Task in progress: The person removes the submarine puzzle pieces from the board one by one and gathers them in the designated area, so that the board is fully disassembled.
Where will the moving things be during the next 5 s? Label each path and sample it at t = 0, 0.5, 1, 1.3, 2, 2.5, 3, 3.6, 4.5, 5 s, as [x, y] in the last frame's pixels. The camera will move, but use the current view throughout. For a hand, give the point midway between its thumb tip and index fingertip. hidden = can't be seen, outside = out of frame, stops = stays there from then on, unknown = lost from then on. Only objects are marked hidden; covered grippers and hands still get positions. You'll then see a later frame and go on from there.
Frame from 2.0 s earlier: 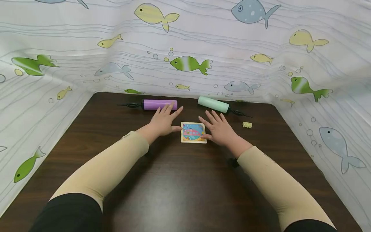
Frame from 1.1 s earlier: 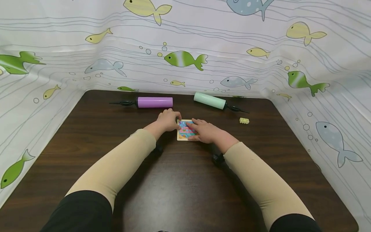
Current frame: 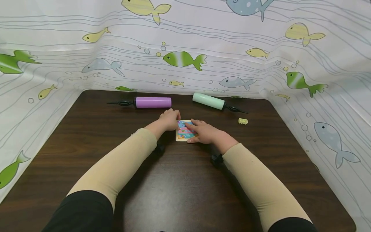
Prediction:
blue and purple corner puzzle piece: [181, 124] [182, 123] [151, 118] [130, 122] [121, 125] stops
left hand: [177, 125] [176, 119] [145, 115] [124, 119] [114, 120] [139, 121] [175, 125] [180, 127] stops

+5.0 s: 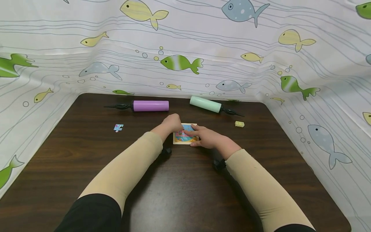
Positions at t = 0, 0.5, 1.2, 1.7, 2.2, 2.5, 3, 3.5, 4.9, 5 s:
blue edge puzzle piece: [185, 127] [185, 126] [171, 122] [140, 123] [134, 127] stops
left hand: [176, 128] [177, 126] [163, 120] [131, 121] [124, 125] [123, 124] [144, 120] [177, 125] [186, 130] [187, 129]

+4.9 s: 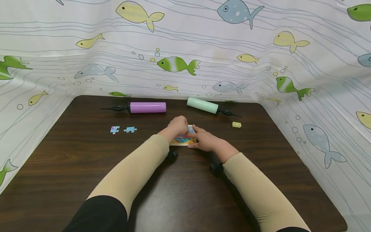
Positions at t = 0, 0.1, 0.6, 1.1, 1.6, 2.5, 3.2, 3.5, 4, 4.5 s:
light blue corner puzzle piece: [191, 130] [191, 129] [177, 124] [152, 123] [150, 130] hidden [148, 130] stops
pink edge puzzle piece: [176, 135] [176, 135] [176, 135] [176, 135] [176, 135] [176, 135] [176, 135] [176, 134] [177, 133] [168, 131]
left hand: [184, 131] [184, 131] [171, 125] [145, 124] [142, 130] [167, 131] [171, 134] [171, 134] [171, 132] [162, 128]

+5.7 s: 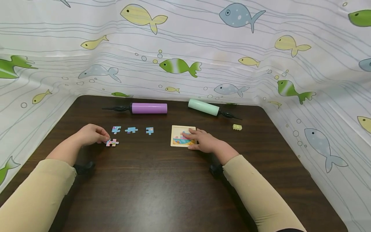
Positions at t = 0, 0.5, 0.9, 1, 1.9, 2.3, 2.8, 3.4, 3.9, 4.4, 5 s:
left hand: [103, 140] [107, 133] [129, 128] [138, 128] [179, 139] stops

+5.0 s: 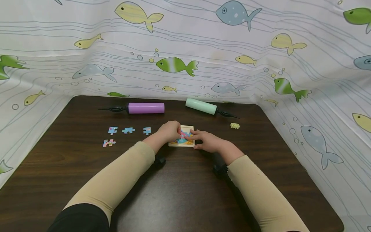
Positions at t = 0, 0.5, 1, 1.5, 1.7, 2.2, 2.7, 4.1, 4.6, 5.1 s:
pink and blue center puzzle piece: [183, 135] [183, 136] [182, 136] [183, 136] [183, 136] [183, 136] [183, 136] [176, 132] [148, 131] [127, 140]
left hand: [176, 137] [176, 137] [177, 137] [176, 138] [176, 138] [176, 137] [177, 136] [170, 131] [141, 131] [119, 139]

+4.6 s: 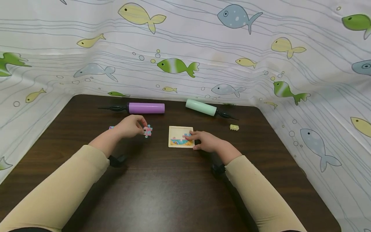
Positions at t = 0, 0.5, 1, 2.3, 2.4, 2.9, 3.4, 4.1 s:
pink and blue center puzzle piece: [148, 131] [127, 139] hidden [126, 142] stops
blue, pink and green puzzle piece: [188, 136] [188, 136] [188, 136] [188, 136] [188, 136] [189, 136] [189, 136] [187, 127]
left hand: [141, 130] [119, 138] unknown

